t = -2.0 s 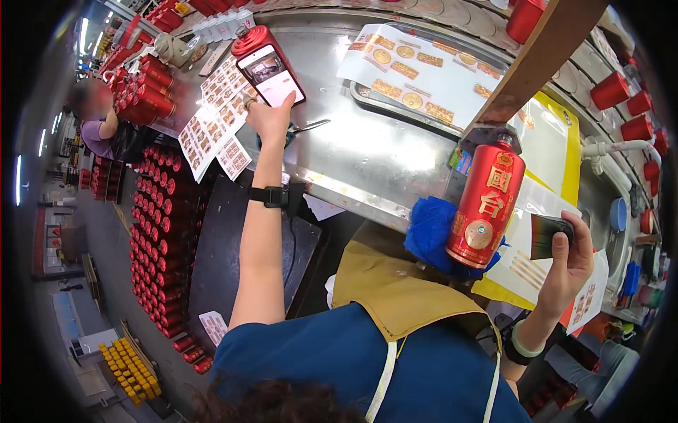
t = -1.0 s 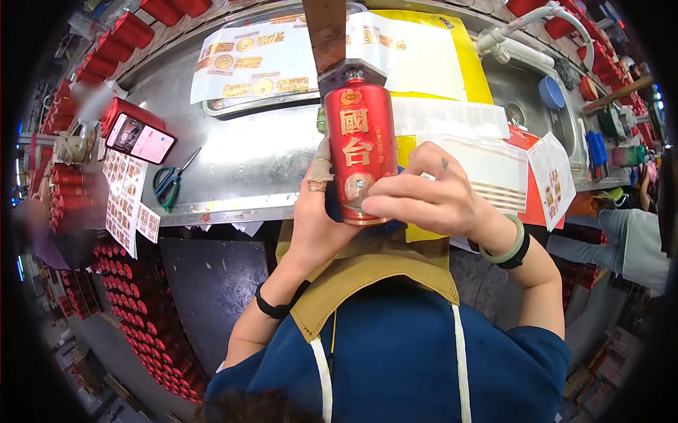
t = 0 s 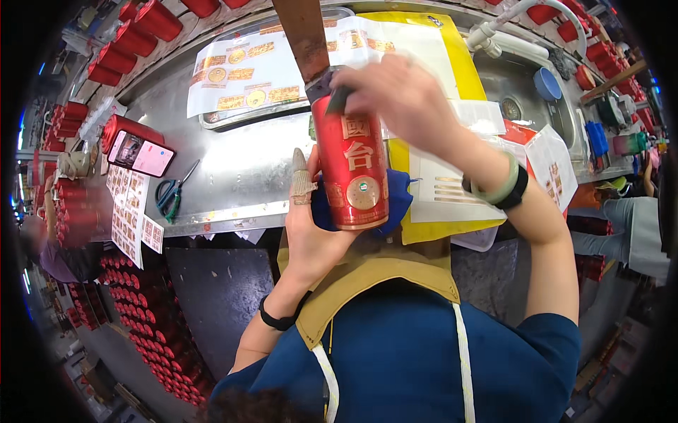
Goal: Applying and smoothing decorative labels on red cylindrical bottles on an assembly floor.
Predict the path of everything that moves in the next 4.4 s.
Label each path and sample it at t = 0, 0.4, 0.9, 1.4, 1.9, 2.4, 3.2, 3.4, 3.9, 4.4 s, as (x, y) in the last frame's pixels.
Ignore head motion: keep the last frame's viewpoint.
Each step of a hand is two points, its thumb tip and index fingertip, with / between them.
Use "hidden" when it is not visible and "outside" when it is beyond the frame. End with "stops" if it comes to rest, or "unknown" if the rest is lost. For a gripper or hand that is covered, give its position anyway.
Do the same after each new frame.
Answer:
dark squeegee card: (340, 97) (369, 45) (359, 175) (362, 173) (378, 211) (398, 203) (422, 189) (418, 190) (443, 169) (493, 177)
left hand: (375, 212)/(311, 149) (372, 214)/(313, 151) (369, 215)/(305, 150) (367, 215)/(311, 149) (370, 215)/(327, 155) (350, 216)/(349, 208) (363, 220)/(367, 208) (339, 219)/(326, 197) (348, 214)/(328, 166) (368, 217)/(325, 149)
right hand: (357, 99)/(342, 89) (377, 56)/(373, 40) (387, 181)/(365, 178) (385, 187)/(365, 186) (394, 233)/(377, 219) (398, 196)/(405, 173) (428, 182)/(427, 163) (421, 185)/(418, 166) (441, 165)/(445, 146) (474, 168)/(475, 165)

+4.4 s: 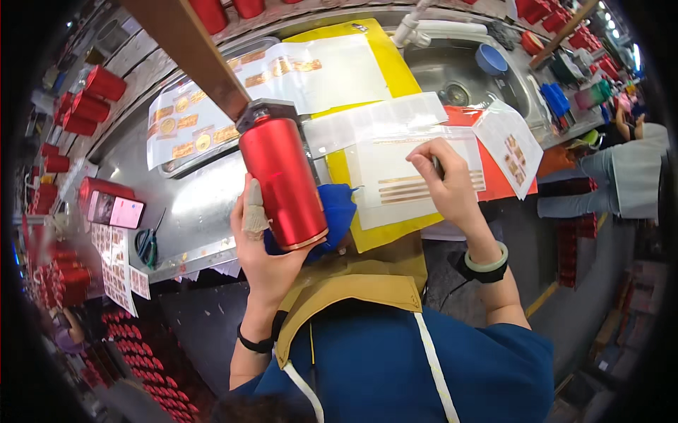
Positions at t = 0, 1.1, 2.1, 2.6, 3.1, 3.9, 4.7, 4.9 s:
dark squeegee card: (436, 166) (423, 161) (457, 163) (442, 163) (445, 101) (431, 101) (376, 104) hidden
translucent white cover strip: (374, 122) (374, 122) (374, 122) (374, 122) (377, 121) (364, 120) (335, 122) (337, 120)
long gold decal with round medallion: (203, 142) (198, 143) (212, 123) stops
left hand: (317, 233)/(256, 180) (224, 170)/(208, 149) (267, 212)/(232, 157) (318, 238)/(262, 178) (311, 237)/(261, 177) (318, 236)/(267, 183) (321, 236)/(274, 185) (318, 238)/(268, 183)
right hand: (414, 162)/(415, 158) (406, 155)/(400, 151) (445, 154)/(442, 151) (434, 160)/(432, 153) (441, 99)/(438, 92) (404, 86)/(408, 92) (366, 108)/(372, 101) (398, 97)/(402, 93)

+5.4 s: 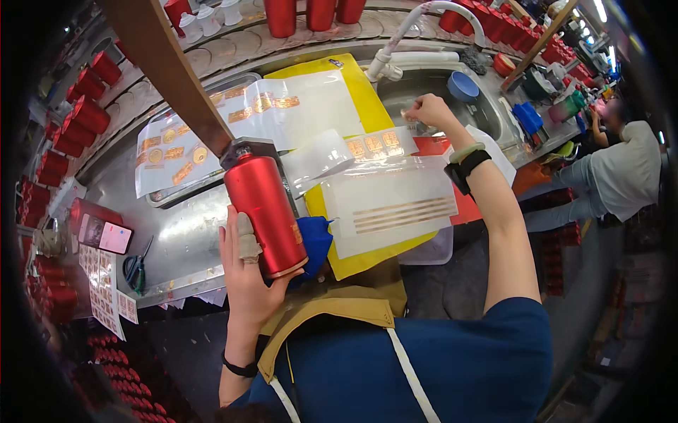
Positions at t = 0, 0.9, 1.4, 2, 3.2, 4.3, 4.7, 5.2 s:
dark squeegee card: hidden (348, 175) (300, 169) (300, 165) (302, 170) (300, 170) (300, 170) (303, 238)
square gold lettering decal: (409, 114) (298, 205) (259, 197) stops
left hand: (297, 267)/(254, 218) (302, 265)/(246, 212) (273, 212)/(252, 181) (273, 211)/(252, 184) (274, 213)/(253, 186) (260, 205)/(250, 185) (261, 206)/(250, 184) (264, 214)/(246, 183)
right hand: (402, 116)/(415, 115) (315, 197)/(323, 189) (269, 184)/(278, 176) (259, 179)/(285, 163) (263, 183)/(285, 170) (259, 186)/(284, 169) (261, 186)/(285, 169) (299, 222)/(290, 204)

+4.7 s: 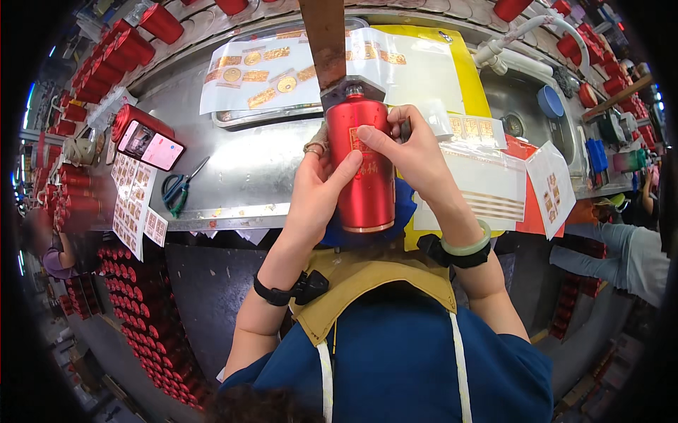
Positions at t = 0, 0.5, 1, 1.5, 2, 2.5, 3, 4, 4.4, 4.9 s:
dark squeegee card: (404, 129) (398, 200) (388, 208) (387, 208) (399, 199) (403, 127) (406, 128) (386, 209) stops
left hand: (358, 154)/(342, 128) (359, 162)/(338, 126) (359, 162)/(341, 128) (349, 155)/(335, 124) (343, 152)/(326, 125) (369, 165)/(340, 124) (365, 162)/(340, 125) (354, 164)/(335, 125) stops
right hand: (360, 133)/(384, 123) (399, 182)/(394, 161) (384, 194)/(381, 175) (383, 195)/(381, 177) (396, 180)/(389, 164) (363, 128)/(382, 124) (367, 128)/(383, 124) (384, 194)/(381, 175) stops

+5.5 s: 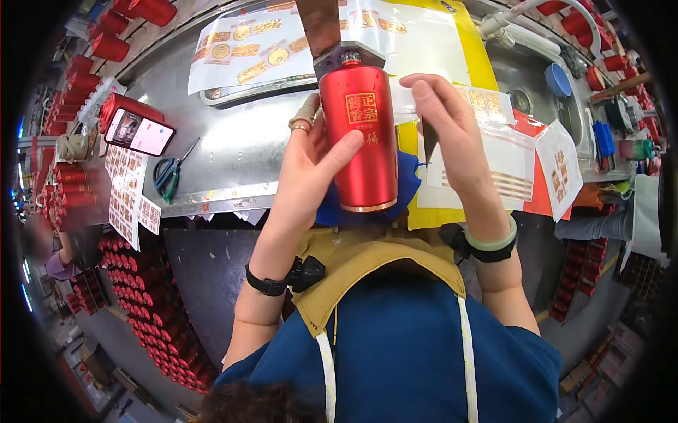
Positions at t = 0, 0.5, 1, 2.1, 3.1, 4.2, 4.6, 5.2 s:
dark squeegee card: (428, 135) (408, 102) (409, 119) (386, 184) (387, 114) (390, 32) (447, 41) (438, 64)
left hand: (359, 133)/(328, 95) (370, 136)/(337, 98) (355, 130)/(330, 97) (353, 131)/(330, 94) (369, 140)/(332, 95) (285, 100)/(296, 86) (356, 102)/(343, 67) (358, 98)/(346, 71)
right hand: (413, 92)/(402, 93) (362, 103)/(385, 95) (397, 93)/(392, 87) (387, 168)/(386, 149) (402, 113)/(390, 92) (397, 41)/(388, 21) (449, 49)/(454, 21) (443, 70)/(444, 45)

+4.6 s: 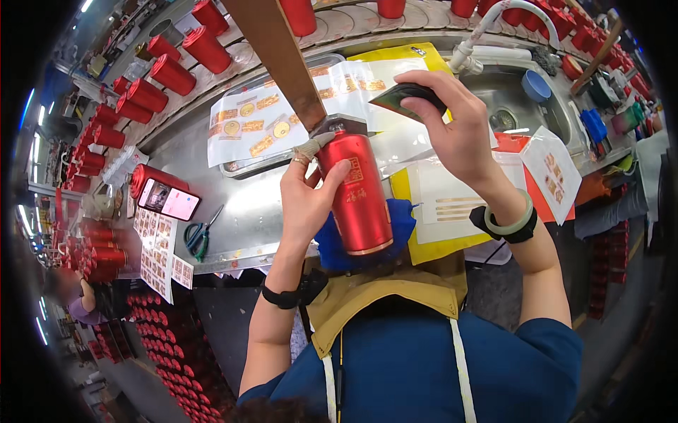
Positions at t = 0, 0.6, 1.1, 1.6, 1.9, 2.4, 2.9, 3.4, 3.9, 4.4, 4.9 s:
red bottle with gold lettering: (355, 191) (354, 194) (357, 192) (357, 193) (356, 192) (357, 191) (358, 192) (283, 284) (208, 320) (191, 305) (183, 309)
dark squeegee card: (403, 99) (403, 119) (388, 126) (325, 149) (354, 211) (424, 149) (400, 223) (334, 265) (320, 246) (318, 248) hidden
left hand: (346, 164)/(332, 136) (347, 161)/(335, 139) (342, 154)/(335, 138) (275, 145)/(321, 138) (270, 158)/(313, 144) (359, 177)/(332, 140) (316, 129)/(332, 130) (207, 283)/(211, 268) (197, 328)/(196, 326) (185, 309)/(183, 306) (190, 309)/(182, 308)
right hand: (406, 105)/(404, 80) (409, 123)/(404, 101) (391, 131)/(388, 109) (345, 153)/(327, 142) (376, 213)/(360, 220) (422, 149)/(416, 125) (364, 253)/(380, 167) (327, 306)/(294, 245) (330, 239)/(298, 225) (330, 249)/(297, 230) (315, 254)/(295, 238)

